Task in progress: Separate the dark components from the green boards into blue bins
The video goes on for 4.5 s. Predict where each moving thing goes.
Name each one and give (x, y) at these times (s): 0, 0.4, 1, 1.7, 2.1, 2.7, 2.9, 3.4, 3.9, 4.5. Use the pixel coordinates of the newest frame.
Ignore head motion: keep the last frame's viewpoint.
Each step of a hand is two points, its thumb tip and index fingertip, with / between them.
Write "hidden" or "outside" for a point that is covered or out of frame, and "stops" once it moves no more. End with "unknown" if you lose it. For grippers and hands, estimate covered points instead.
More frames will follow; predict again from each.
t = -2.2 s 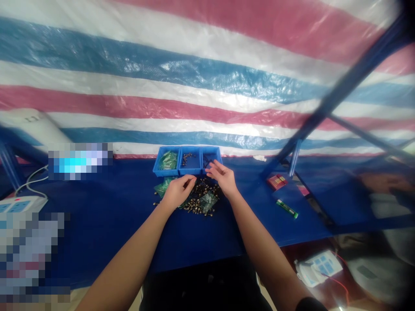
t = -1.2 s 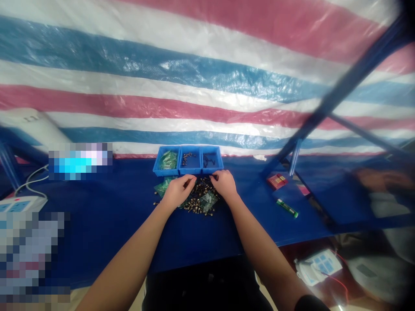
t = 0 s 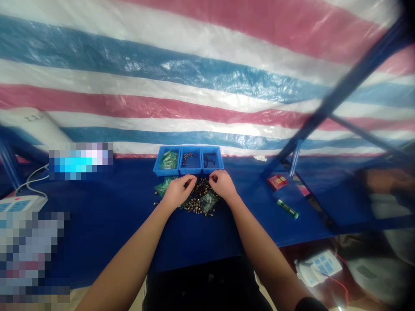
small dark component: (210, 179) (200, 179) stops
right hand: (212, 179)/(210, 179) (202, 180)/(205, 180) (200, 181)/(199, 179) stops

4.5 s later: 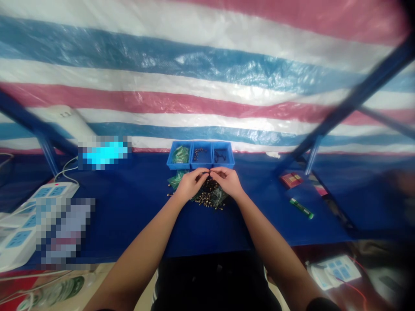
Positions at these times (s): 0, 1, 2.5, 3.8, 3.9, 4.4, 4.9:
small dark component: hidden hidden (216, 171) (209, 172) stops
left hand: (207, 176)/(208, 172) (206, 175)/(207, 174) (203, 173)/(202, 177) (208, 177)/(208, 174) (207, 177)/(208, 173) (206, 175)/(208, 175) (206, 175)/(206, 172)

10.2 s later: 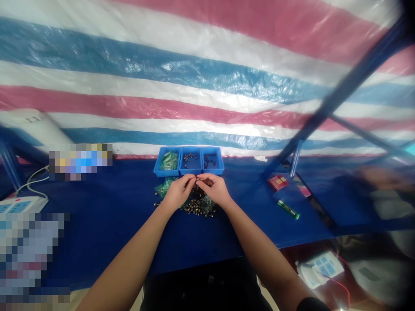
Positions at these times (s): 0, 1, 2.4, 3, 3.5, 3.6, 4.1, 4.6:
right hand: (198, 183)/(197, 178) (198, 183)/(196, 179) (200, 180)/(199, 177) (205, 178)/(201, 170) (203, 183)/(200, 179) stops

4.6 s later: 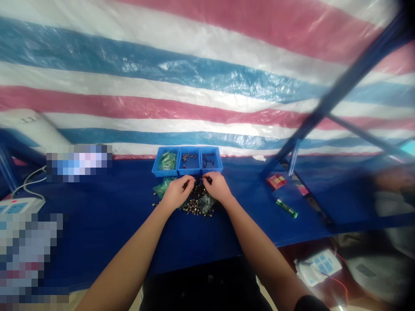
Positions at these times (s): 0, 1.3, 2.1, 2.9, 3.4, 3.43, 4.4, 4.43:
right hand: (204, 179)/(202, 179) (199, 181)/(197, 178) stops

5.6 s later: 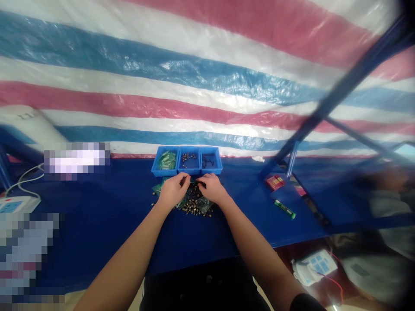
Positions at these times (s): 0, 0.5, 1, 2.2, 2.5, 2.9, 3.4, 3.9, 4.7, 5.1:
right hand: (200, 184)/(196, 182) (199, 184)/(196, 181) (199, 180)/(196, 178) (199, 180)/(197, 176) (200, 179)/(198, 176) (199, 180)/(197, 176) (200, 180)/(197, 177) (200, 178)/(199, 176) (210, 177)/(206, 175) (209, 179)/(207, 177)

